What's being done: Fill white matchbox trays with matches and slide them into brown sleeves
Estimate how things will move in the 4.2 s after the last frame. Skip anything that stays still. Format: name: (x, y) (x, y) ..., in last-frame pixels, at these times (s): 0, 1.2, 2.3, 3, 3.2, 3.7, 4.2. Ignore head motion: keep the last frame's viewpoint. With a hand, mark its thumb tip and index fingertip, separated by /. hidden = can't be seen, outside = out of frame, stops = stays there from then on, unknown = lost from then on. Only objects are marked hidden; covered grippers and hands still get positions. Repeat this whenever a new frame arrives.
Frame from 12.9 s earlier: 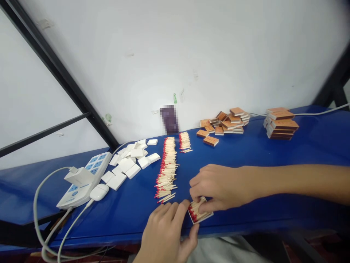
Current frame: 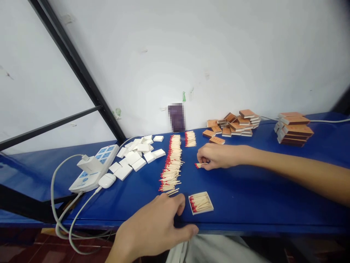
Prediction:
left hand: (193, 230)/(178, 221) (194, 220)/(184, 206) (196, 219)/(188, 202) (196, 216)/(189, 201) stops
right hand: (207, 166)/(207, 167) (210, 166)/(210, 167) (200, 149)/(192, 150) (200, 152)/(201, 155) (201, 157)/(207, 160) (222, 166)/(215, 160) (213, 162)/(214, 163)

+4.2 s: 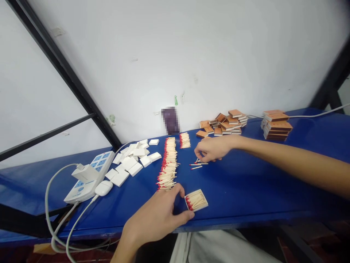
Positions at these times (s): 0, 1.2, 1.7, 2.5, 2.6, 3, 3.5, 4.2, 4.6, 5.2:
small bunch of red-tipped matches: (197, 164) (197, 165) (195, 166) (198, 168) (198, 168) (192, 164) (194, 163) (192, 193) (191, 195) hidden
left hand: (192, 214)/(184, 203) (195, 219)/(183, 205) (195, 222)/(183, 205) (196, 219)/(183, 205) (196, 219)/(183, 205) (195, 220)/(183, 205) (191, 213)/(188, 195) (194, 209)/(186, 198) stops
right hand: (206, 162)/(207, 162) (203, 163)/(201, 162) (199, 168)/(200, 168) (204, 172)/(205, 170) (204, 171)/(204, 171) (198, 165)/(199, 166) (200, 166)/(202, 165) (202, 195)/(206, 194) (193, 197)/(196, 194) (198, 194)/(208, 196)

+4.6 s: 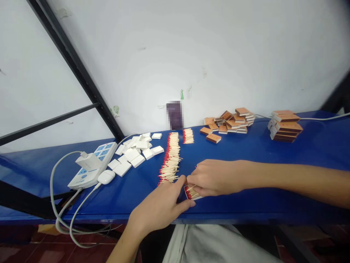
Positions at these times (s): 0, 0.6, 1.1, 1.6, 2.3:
right hand: (195, 191)/(198, 188) (200, 189)/(210, 191) (199, 197)/(203, 201) (200, 191)/(207, 194) (201, 190)/(206, 193)

